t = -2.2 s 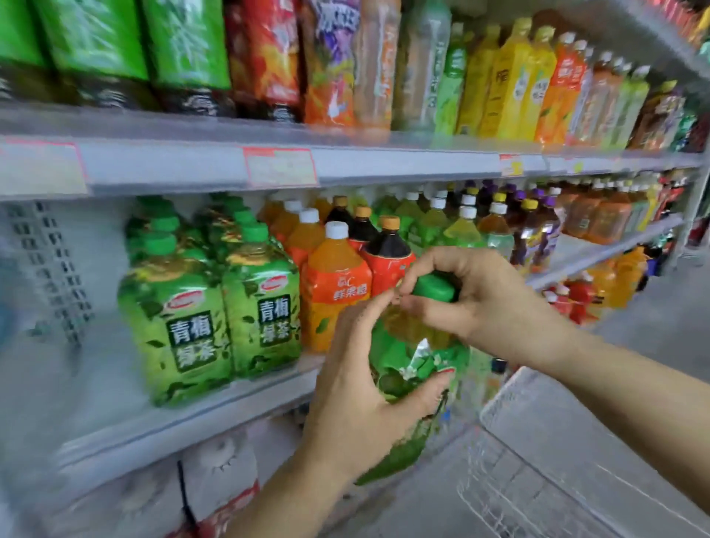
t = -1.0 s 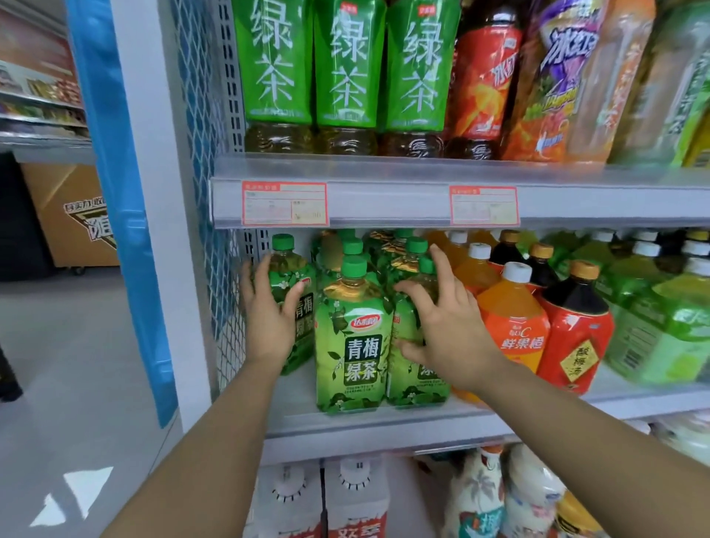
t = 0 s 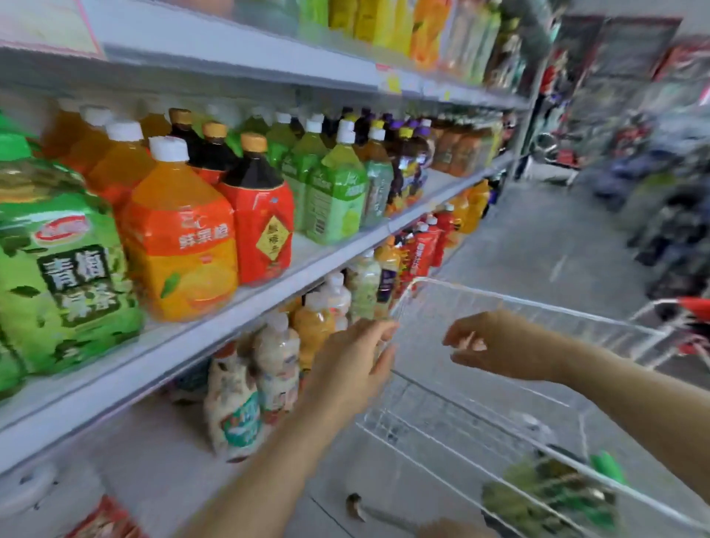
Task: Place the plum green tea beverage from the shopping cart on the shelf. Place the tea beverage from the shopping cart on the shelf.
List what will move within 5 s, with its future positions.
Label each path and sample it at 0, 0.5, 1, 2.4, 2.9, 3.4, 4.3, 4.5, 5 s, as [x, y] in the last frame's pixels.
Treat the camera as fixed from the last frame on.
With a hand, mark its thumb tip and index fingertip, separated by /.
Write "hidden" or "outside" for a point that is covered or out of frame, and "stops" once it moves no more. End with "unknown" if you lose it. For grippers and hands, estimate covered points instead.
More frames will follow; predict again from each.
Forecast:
green plum tea bottle: [551, 494] [558, 498] [539, 409] hidden outside outside hidden hidden hidden
white wire shopping cart with red handle: [510, 410] [540, 406] [544, 412] hidden hidden hidden [545, 400] [566, 398] [661, 377]
left hand: [393, 342]/[397, 321] [427, 369]/[429, 372] [431, 360]/[435, 343] unknown
right hand: [450, 354]/[441, 343] [592, 484]/[572, 459] [529, 360]/[538, 357] outside outside [46, 317]/outside outside outside outside

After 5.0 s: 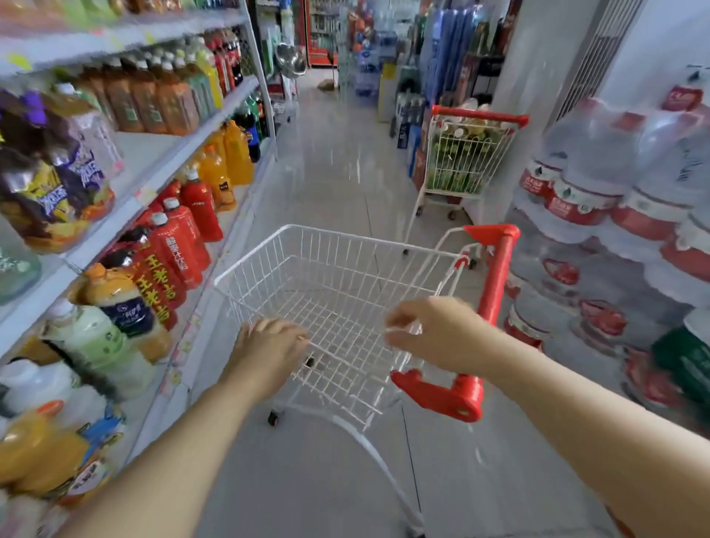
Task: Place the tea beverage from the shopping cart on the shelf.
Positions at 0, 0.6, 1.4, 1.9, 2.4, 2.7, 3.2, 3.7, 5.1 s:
white wire shopping cart with red handle: [349, 316] [438, 406] outside hidden hidden hidden outside outside hidden
left hand: [307, 334]/[305, 333] [337, 468]/[304, 433] outside outside outside unknown
right hand: [383, 332]/[384, 320] outside unknown

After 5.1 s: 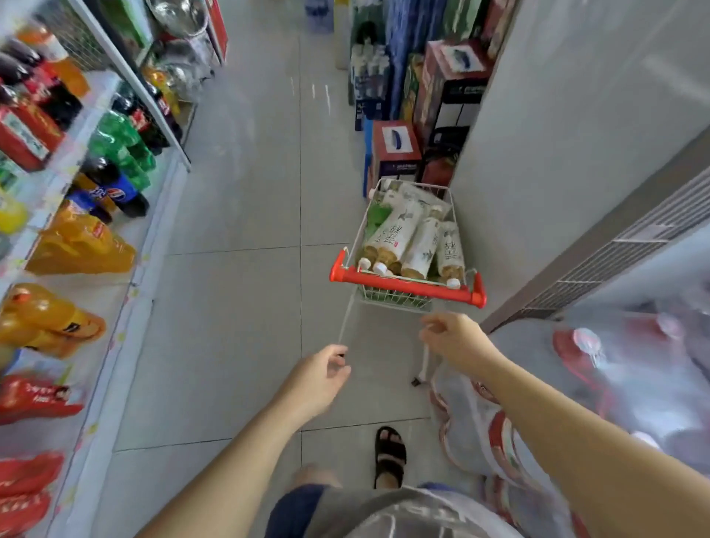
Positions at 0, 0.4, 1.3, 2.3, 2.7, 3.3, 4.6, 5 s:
red-handled shopping cart loaded with tea bottles: [410, 244] [413, 253] [388, 262] [234, 368] [169, 466] [111, 530] outside outside
left hand: [348, 365]/[349, 347] [348, 284]/[351, 271] [365, 309]/[357, 305] [269, 495]/[260, 508] outside outside outside outside
right hand: [425, 329]/[419, 321] [417, 273]/[413, 269] [409, 311]/[407, 309] [304, 428]/[300, 422] [252, 477]/[243, 456] [193, 468]/[171, 427] outside outside

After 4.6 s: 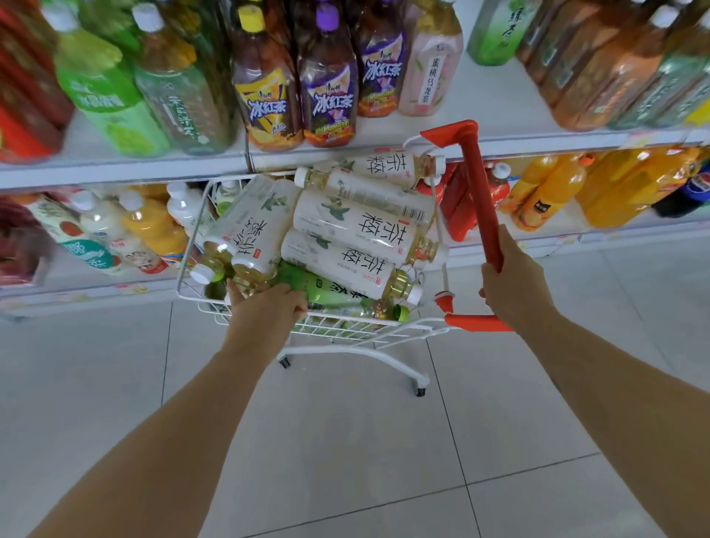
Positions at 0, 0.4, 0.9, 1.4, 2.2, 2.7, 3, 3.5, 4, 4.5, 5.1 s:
red-handled shopping cart loaded with tea bottles: [327, 244] [349, 247] [349, 247] [349, 247] [349, 247] [349, 247] [349, 247] [349, 247] hidden hidden hidden
white-label tea bottle: [372, 194] [372, 194] [372, 194] [388, 185] [350, 137] [389, 180] [387, 174] outside hidden hidden hidden
white-label tea bottle: [362, 226] [362, 226] [395, 221] [406, 214] [448, 142] [436, 153] [437, 161] hidden hidden hidden hidden
left hand: [289, 302]/[298, 310] [317, 276]/[321, 260] [361, 237]/[374, 196] [367, 187]/[352, 185] [375, 84]/[379, 60] [425, 154]/[409, 125] [405, 189]/[388, 140] unknown
right hand: [489, 259]/[499, 215] [470, 243]/[470, 215] [411, 225]/[407, 243] [409, 209]/[442, 226] [433, 165]/[485, 141] [420, 163]/[461, 137] [423, 165]/[461, 141] unknown

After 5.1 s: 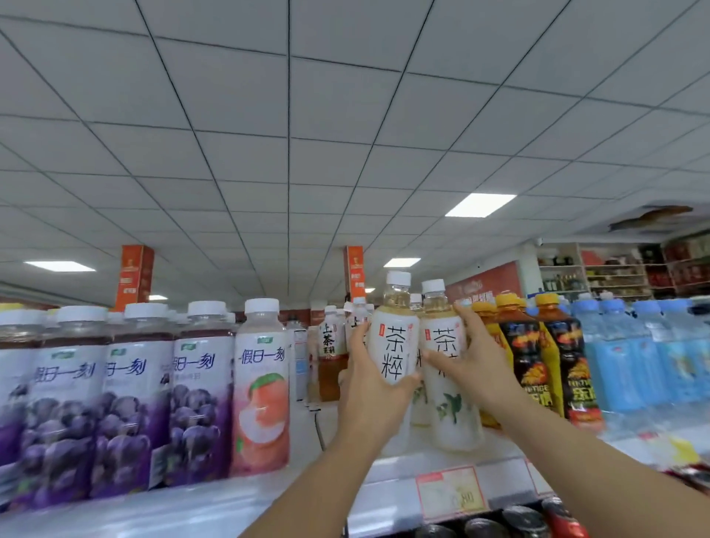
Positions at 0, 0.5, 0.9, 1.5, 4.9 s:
white-label tea bottle: [393, 361] [378, 374] [367, 367] stops
left hand: [422, 376]/[374, 318] [415, 414]/[359, 338] [383, 406]/[347, 345] outside unknown
right hand: [423, 355]/[442, 304] [438, 409]/[451, 345] [434, 403]/[457, 347] outside unknown

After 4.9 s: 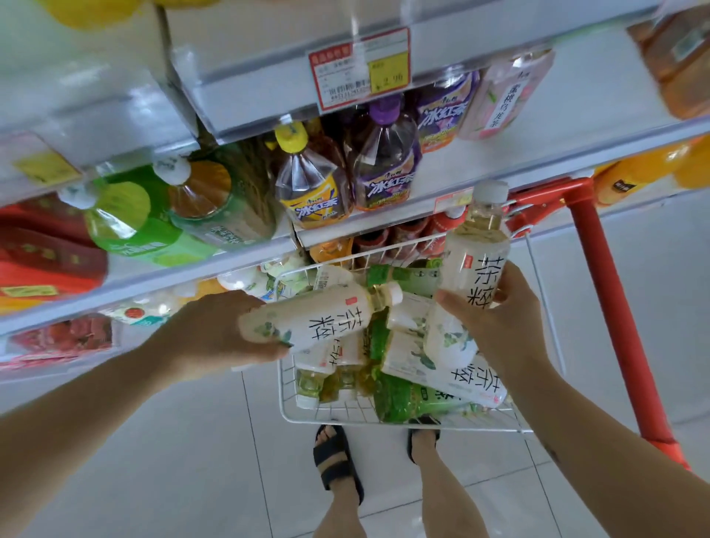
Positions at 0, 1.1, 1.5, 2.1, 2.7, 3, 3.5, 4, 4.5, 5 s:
white-label tea bottle: [413, 315] [413, 315] [413, 315] [413, 315] [413, 315] [413, 315] [413, 315] [448, 319] [456, 322] [411, 284]

